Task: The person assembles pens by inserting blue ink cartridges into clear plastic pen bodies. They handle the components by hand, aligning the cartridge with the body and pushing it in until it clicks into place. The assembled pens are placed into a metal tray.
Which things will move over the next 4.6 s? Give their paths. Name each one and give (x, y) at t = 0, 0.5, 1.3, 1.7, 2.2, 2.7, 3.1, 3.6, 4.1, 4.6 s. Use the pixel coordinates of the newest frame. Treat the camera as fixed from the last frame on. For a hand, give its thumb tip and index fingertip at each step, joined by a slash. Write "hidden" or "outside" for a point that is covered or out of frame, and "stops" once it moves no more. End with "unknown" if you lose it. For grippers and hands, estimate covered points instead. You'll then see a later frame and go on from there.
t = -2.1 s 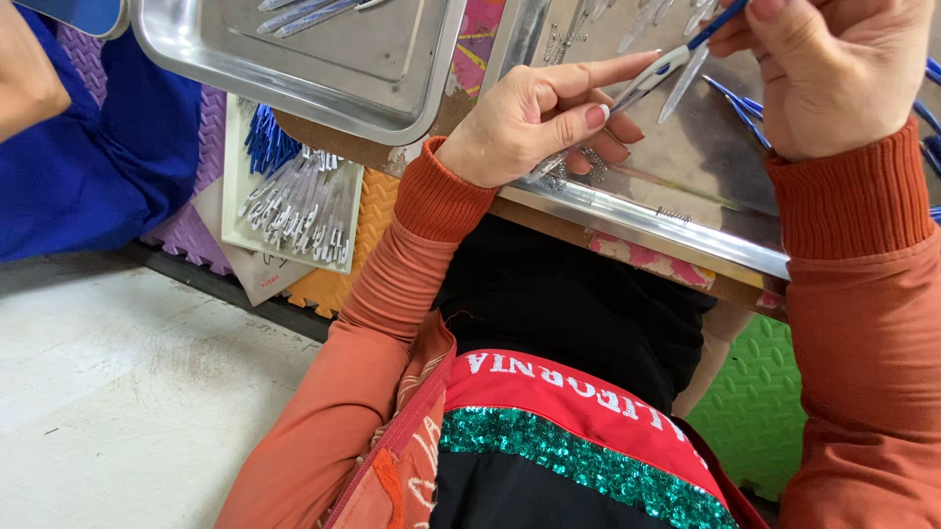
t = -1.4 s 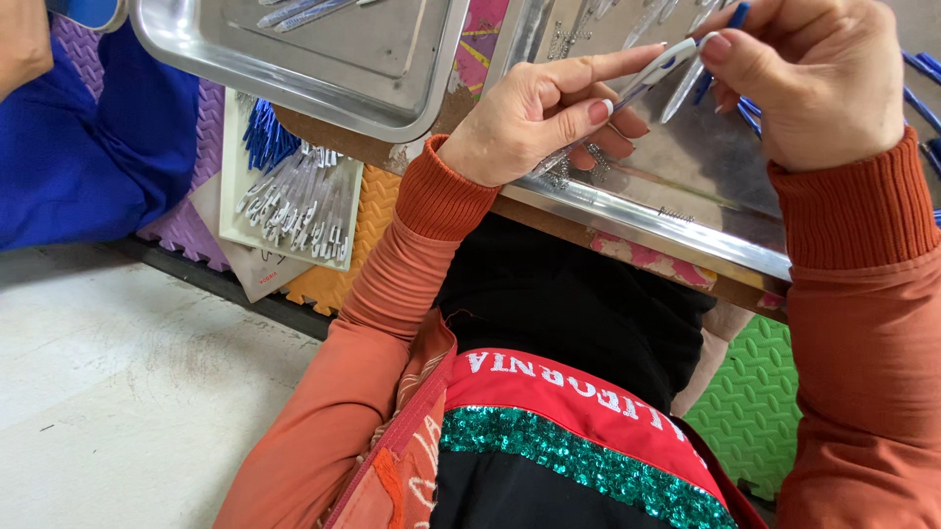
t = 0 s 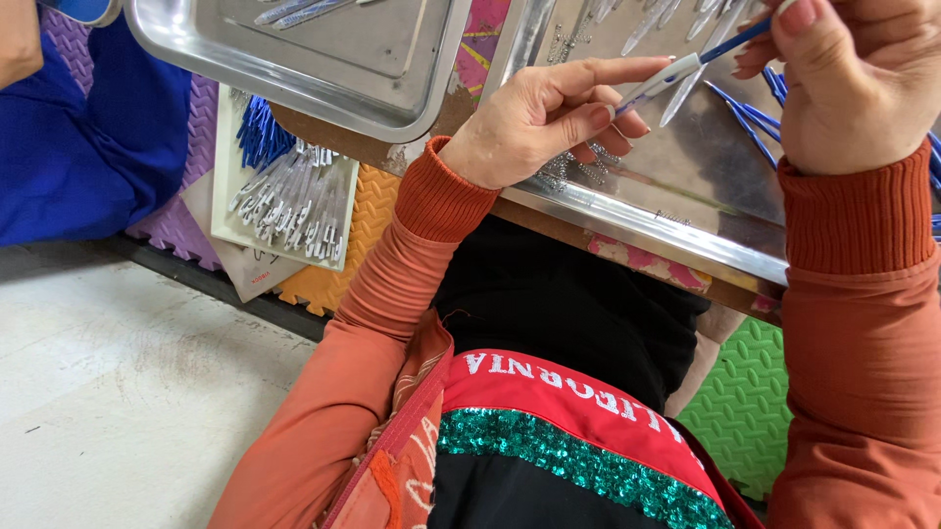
blue pen plunger: (740, 38) (723, 43) (709, 53) (702, 58) (750, 31) (725, 45) (702, 63) (698, 59) (695, 54) hidden
right hand: outside/(780, 8) (732, 3)/(750, 23) (727, 16)/(725, 40) (718, 24)/(723, 36) outside/(785, 1) outside/(762, 29) (707, 25)/(717, 49) (699, 28)/(706, 56) (705, 31)/(698, 55) (692, 32)/(697, 64)

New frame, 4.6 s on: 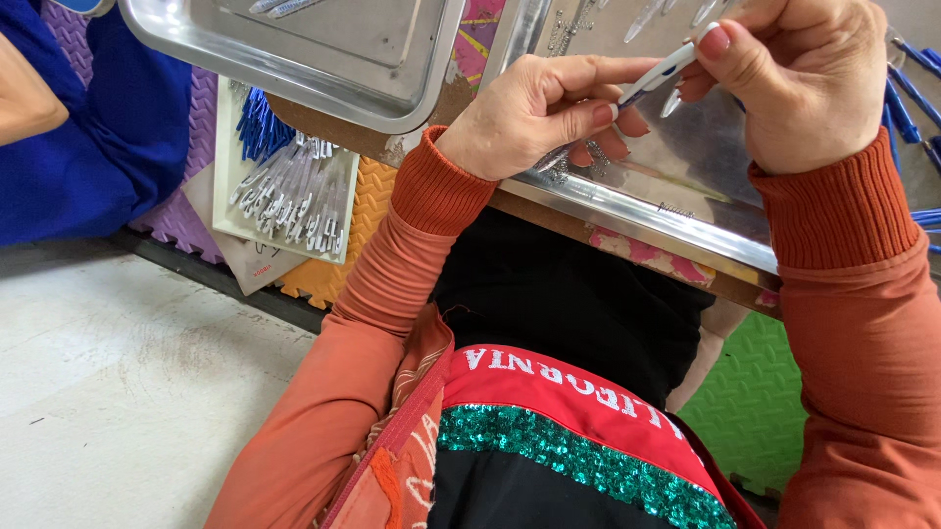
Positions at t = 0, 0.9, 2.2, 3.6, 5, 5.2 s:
clear pen body with white clip: (620, 101) (633, 90) outside stops
clear pen body with white clip: hidden hidden (684, 80) (703, 28) (663, 42) (660, 40)
left hand: (616, 115)/(655, 64) (619, 96)/(637, 94) (585, 100)/(580, 103) (678, 76)/(697, 15) (616, 66)/(651, 31) (616, 63)/(648, 31)
right hand: (701, 19)/(706, 53) (703, 15)/(707, 47) (687, 91)/(677, 74) outside outside/(782, 4) outside

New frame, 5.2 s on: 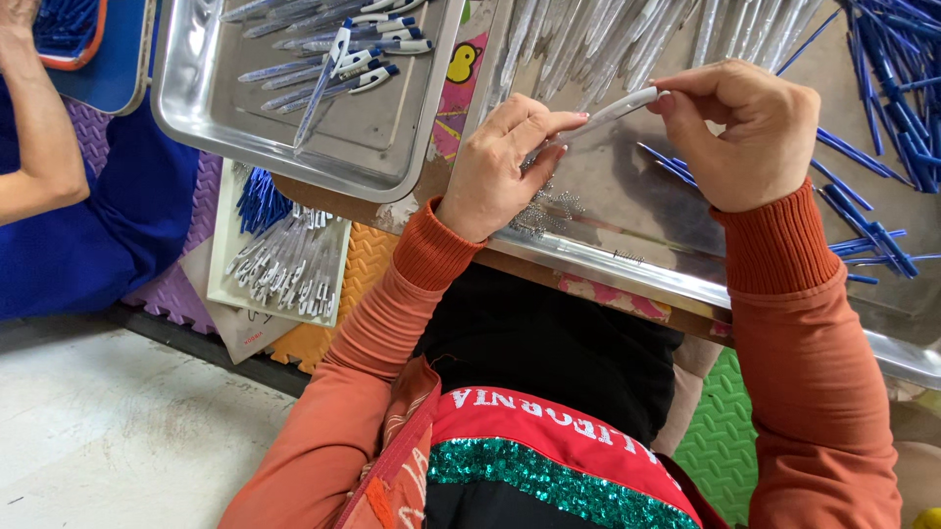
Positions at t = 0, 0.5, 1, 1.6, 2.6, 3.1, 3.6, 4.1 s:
clear pen body with white clip: (591, 122) (578, 108) (587, 113) (585, 113) (593, 133) (598, 141) (585, 133) (574, 139)
blue ink cartridge: hidden (695, 181) (706, 200) (699, 186) (697, 106) (619, 137) (585, 133) (574, 139)
left hand: (561, 139)/(580, 116) (554, 130)/(568, 97) (562, 137)/(578, 102) (559, 136)/(577, 108) (558, 148)/(586, 121) (567, 149)/(596, 129) (562, 150)/(586, 118) (565, 152)/(580, 124)
right hand: (664, 91)/(658, 89) (718, 141)/(726, 141) (676, 167)/(687, 170) (667, 168)/(685, 167) (682, 84)/(665, 104) (676, 137)/(641, 92) (657, 111)/(654, 100) (642, 113)/(642, 110)

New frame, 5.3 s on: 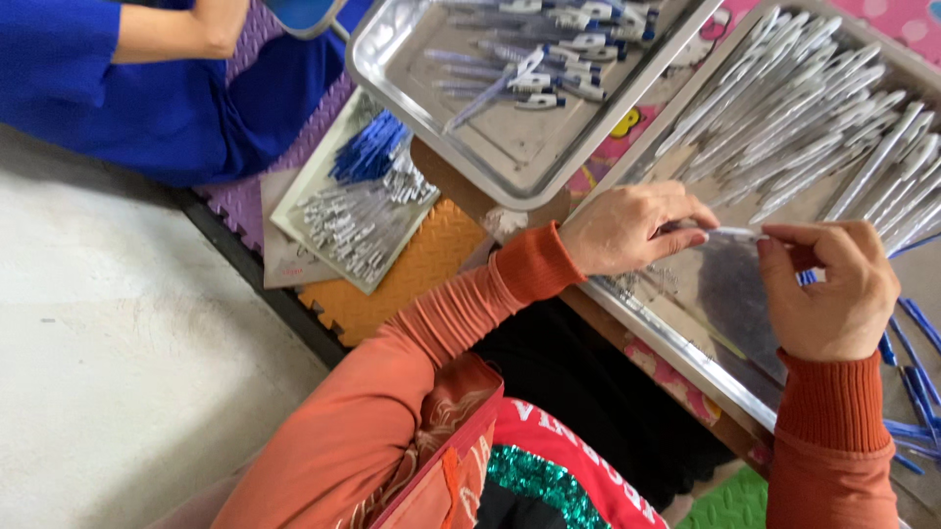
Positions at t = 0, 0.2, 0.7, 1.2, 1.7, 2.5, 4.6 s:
clear pen body with white clip: (698, 231) (697, 232) (693, 233) (700, 229) (701, 234) (707, 235) (736, 228)
blue ink cartridge: (698, 231) (697, 232) (693, 233) (697, 233) (701, 234) (703, 234) (727, 229)
left hand: (703, 241)/(715, 226) (704, 239)/(718, 227) (703, 240)/(716, 225) (704, 246)/(716, 228) (704, 242)/(713, 227) (708, 243)/(719, 229) (709, 233)/(743, 217)
right hand: (771, 242)/(772, 234) (769, 242)/(769, 237) (767, 241)/(766, 234) (766, 244)/(763, 238) (772, 243)/(769, 239) (785, 238)/(779, 236) (926, 249)/(937, 275)

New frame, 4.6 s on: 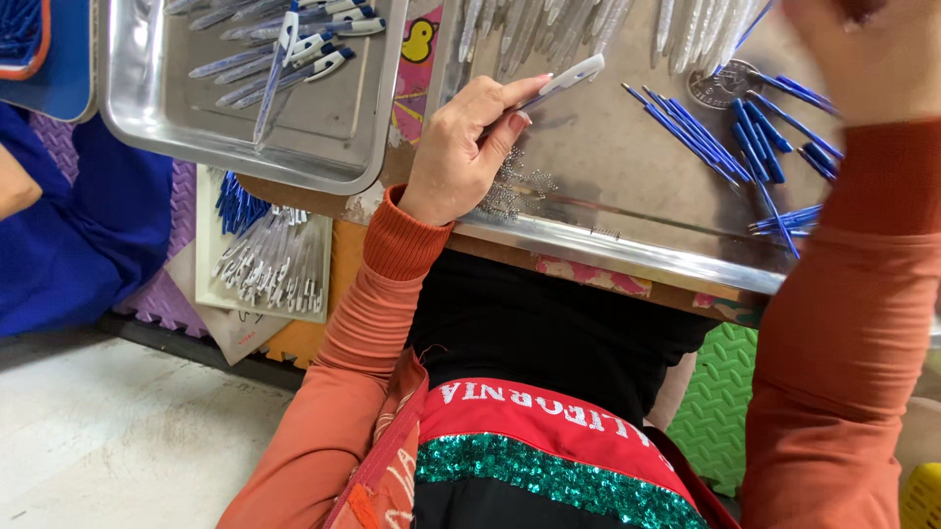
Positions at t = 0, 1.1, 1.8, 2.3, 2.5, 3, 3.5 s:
blue pen plunger: hidden (649, 65) (649, 35) (646, 53) (642, 40) hidden hidden
right hand: (763, 5)/(783, 28) (626, 72)/(639, 59) (659, 20)/(655, 26) (648, 38)/(649, 38) (674, 18)/(668, 28) (615, 57)/(614, 61) (620, 52)/(628, 77)

